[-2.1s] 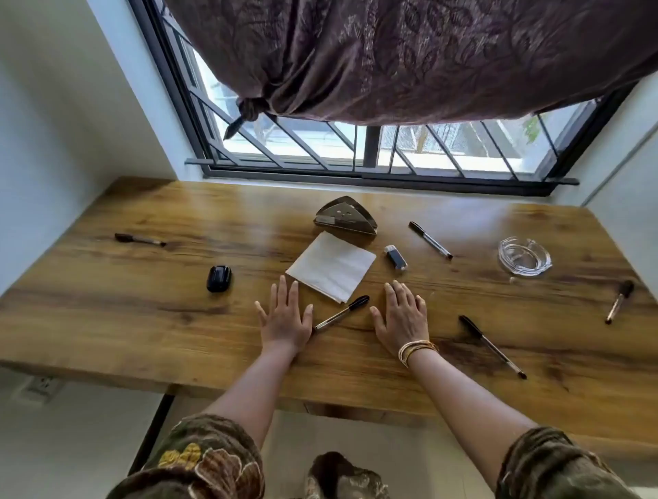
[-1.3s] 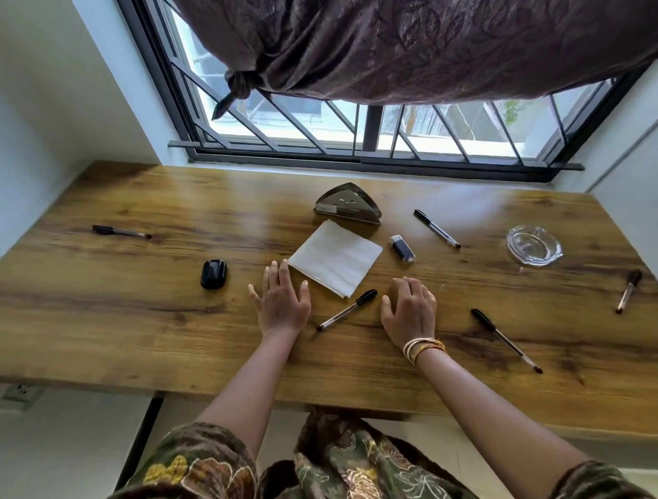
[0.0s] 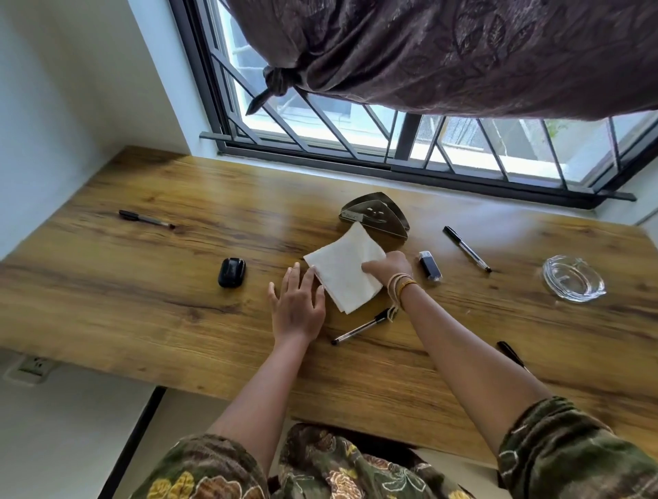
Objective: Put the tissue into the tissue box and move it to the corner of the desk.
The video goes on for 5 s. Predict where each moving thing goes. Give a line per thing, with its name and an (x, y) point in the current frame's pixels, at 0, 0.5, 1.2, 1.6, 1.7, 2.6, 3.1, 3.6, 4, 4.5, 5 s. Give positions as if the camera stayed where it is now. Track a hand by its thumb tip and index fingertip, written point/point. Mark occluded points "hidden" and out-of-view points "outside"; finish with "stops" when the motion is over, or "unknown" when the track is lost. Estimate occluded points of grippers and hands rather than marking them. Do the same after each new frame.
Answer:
white paper tissue: (347, 268) (358, 263) (353, 251) (344, 257) (343, 255) (373, 206) (381, 182) (379, 202) (378, 207) (372, 203) (320, 205)
triangular metal tissue holder: (375, 214) (375, 214) (375, 214) (375, 214) (375, 214) (375, 214) (375, 214) (375, 214) (375, 214) (367, 211) (317, 217)
left hand: (318, 286)/(308, 266) (309, 272)/(298, 260) (346, 245)/(344, 255) (336, 253)/(341, 260) (328, 245)/(342, 253) (358, 204)/(355, 201) (364, 184)/(358, 178) (359, 201)/(352, 202) (341, 210)/(343, 201) (341, 217)/(341, 206) (293, 231)/(291, 223)
right hand: (361, 263)/(377, 263) (370, 269)/(381, 264) (364, 260)/(369, 253) (357, 269)/(355, 248) (355, 273)/(350, 253) (387, 214)/(390, 209) (403, 189)/(403, 184) (398, 215)/(401, 208) (406, 224)/(410, 221) (385, 228)/(393, 222) (338, 227)/(343, 219)

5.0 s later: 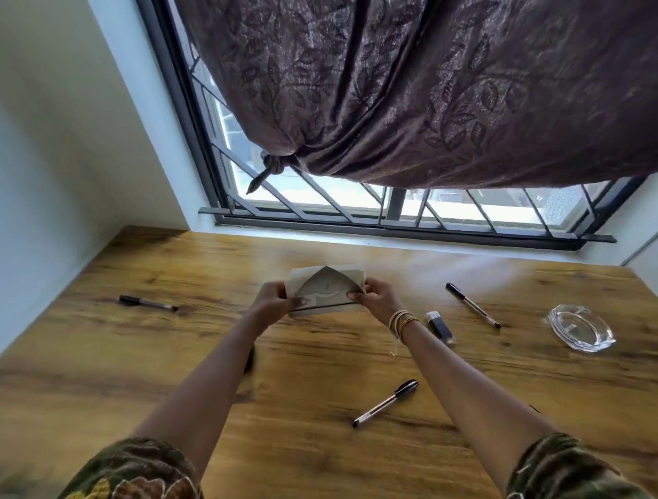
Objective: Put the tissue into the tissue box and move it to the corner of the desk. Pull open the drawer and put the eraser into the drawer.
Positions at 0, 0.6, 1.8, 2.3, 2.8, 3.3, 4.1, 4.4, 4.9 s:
white paper tissue: (326, 276) (167, 289) (90, 253) stops
triangular metal tissue holder: (326, 291) (173, 297) (97, 259) stops
left hand: (302, 305)/(299, 296) (151, 318)/(145, 316) (83, 275)/(78, 279) (85, 291)/(52, 292) (145, 325)/(116, 316) (260, 425)/(245, 403) outside/(363, 461) outside/(369, 463) outside/(368, 465)
right hand: (346, 296)/(350, 286) (217, 295)/(221, 284) (174, 292)/(182, 294) (172, 297)/(181, 295) (218, 331)/(225, 316) (325, 435)/(330, 405) outside outside outside

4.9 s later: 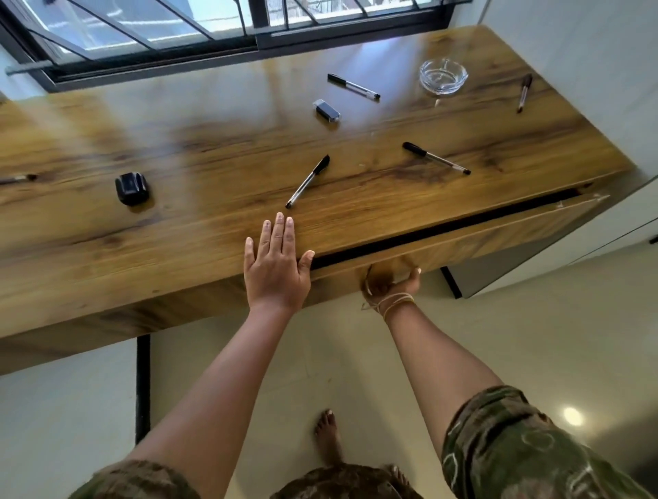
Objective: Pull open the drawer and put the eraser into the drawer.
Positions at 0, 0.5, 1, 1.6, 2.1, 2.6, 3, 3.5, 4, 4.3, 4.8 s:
wooden desk drawer: (452, 247) (470, 279) (490, 316) (492, 322) (481, 330) stops
eraser in dark sleeve: (327, 110) (327, 110) (327, 110) (327, 110) (327, 110) (327, 110) (327, 110) (327, 110) (317, 106) (308, 101) (317, 180)
left hand: (306, 251)/(285, 223) (333, 339)/(291, 302) (355, 425)/(315, 383) (368, 481)/(334, 437) (354, 440)/(314, 402) (173, 289)/(152, 266) (123, 257)/(106, 241) (203, 197)/(196, 179) (238, 171)/(219, 146) (239, 172)/(221, 149) (273, 234)/(263, 215)
right hand: (417, 261)/(386, 268) (460, 342)/(419, 346) (599, 412)/(579, 401) (479, 459)/(489, 451) (445, 450)/(445, 434) (272, 306)/(267, 309) (176, 248)/(176, 253) (249, 166)/(247, 167) (310, 110)/(323, 103) (306, 106)/(316, 97) (308, 180)/(309, 182)

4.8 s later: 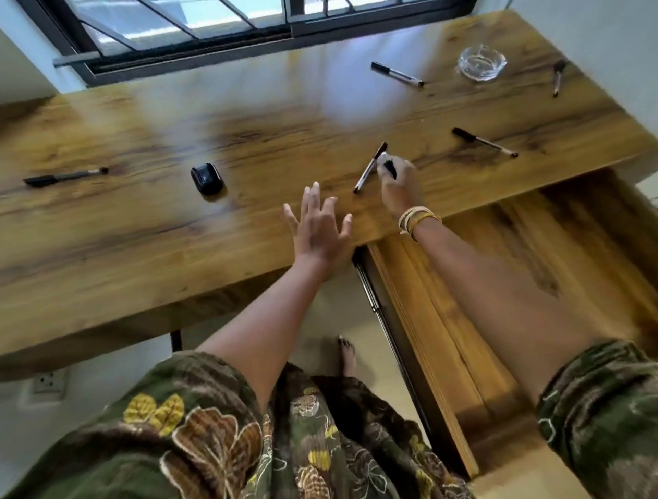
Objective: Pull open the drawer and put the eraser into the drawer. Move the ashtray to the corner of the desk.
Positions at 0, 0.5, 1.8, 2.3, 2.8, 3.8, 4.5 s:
eraser in dark sleeve: (388, 166) (418, 258) (408, 264) stops
clear glass ashtray: (482, 63) (482, 63) (482, 63) (482, 63) (482, 63) (480, 63) (406, 49)
left hand: (349, 218)/(334, 201) (393, 266)/(350, 215) (394, 270)/(352, 215) (359, 228)/(349, 224) (321, 161)/(322, 149) (365, 103)/(365, 93) (364, 88)/(356, 87)
right hand: (380, 166)/(377, 168) (410, 258)/(412, 258) (426, 274)/(424, 263) (434, 228)/(419, 224) (379, 140)/(370, 144) (482, 70)/(461, 87) (412, 65)/(417, 53)

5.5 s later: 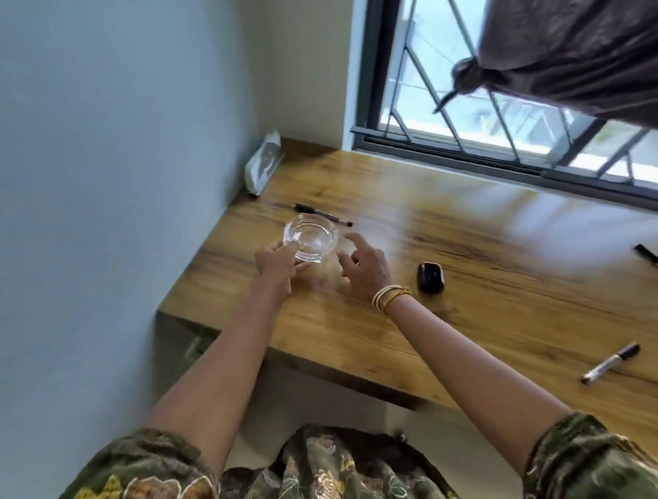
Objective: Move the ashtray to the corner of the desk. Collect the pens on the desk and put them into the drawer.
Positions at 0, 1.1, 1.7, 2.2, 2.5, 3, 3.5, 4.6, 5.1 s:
clear glass ashtray: (311, 237) (242, 226) stops
clear pen with black cap: (323, 215) (323, 215) (323, 215) (323, 215) (326, 215) (342, 231) (448, 273) (527, 328) (548, 297)
clear pen with black cap: (611, 363) (611, 363) (611, 363) (611, 363) (611, 363) (611, 363) (611, 363) (557, 328) (564, 298)
left hand: (297, 245)/(294, 242) (232, 238)/(226, 233) (267, 235)/(270, 231) (315, 253)/(307, 237) (314, 251)/(306, 236) (341, 225)/(329, 214) (455, 261)/(459, 261) (539, 316)/(547, 320) (562, 289)/(563, 290)
right hand: (336, 253)/(338, 237) (307, 268)/(307, 260) (310, 266)/(309, 256) (337, 225)/(346, 213) (344, 223)/(346, 225) (353, 254)/(352, 257) (473, 282)/(468, 297) (555, 342)/(561, 335) (563, 302)/(565, 294)

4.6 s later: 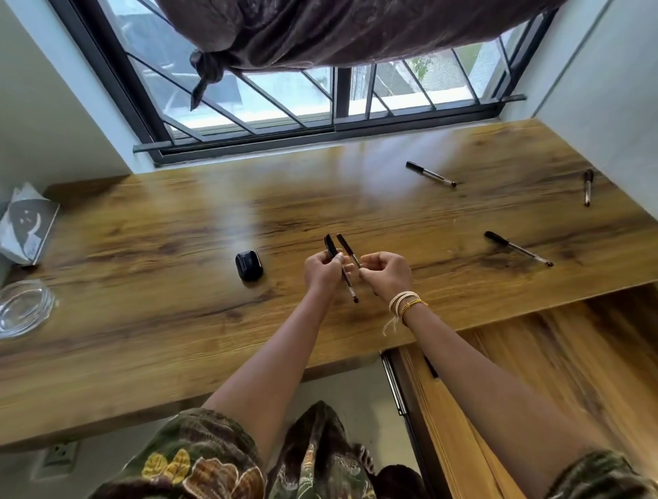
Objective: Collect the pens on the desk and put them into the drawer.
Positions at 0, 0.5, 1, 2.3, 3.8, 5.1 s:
clear pen with black cap: (341, 269) (347, 231) (358, 209) (364, 222) (419, 241) (457, 197)
clear pen with black cap: (354, 259) (354, 231) (363, 211) (369, 223) (422, 243) (458, 201)
clear pen with black cap: (431, 174) (431, 174) (431, 174) (376, 222) (424, 246) (458, 208)
clear pen with black cap: (518, 248) (518, 248) (518, 248) (518, 248) (435, 241) (465, 199)
left hand: (341, 256)/(346, 257) (352, 225)/(353, 225) (367, 204)/(364, 205) (368, 215)/(365, 215) (423, 236)/(421, 234) (471, 197)/(465, 196)
right hand: (356, 272)/(360, 263) (354, 236)/(355, 229) (400, 203)/(395, 199) (371, 224)/(375, 218) (434, 250)/(435, 247) (536, 191)/(540, 191)

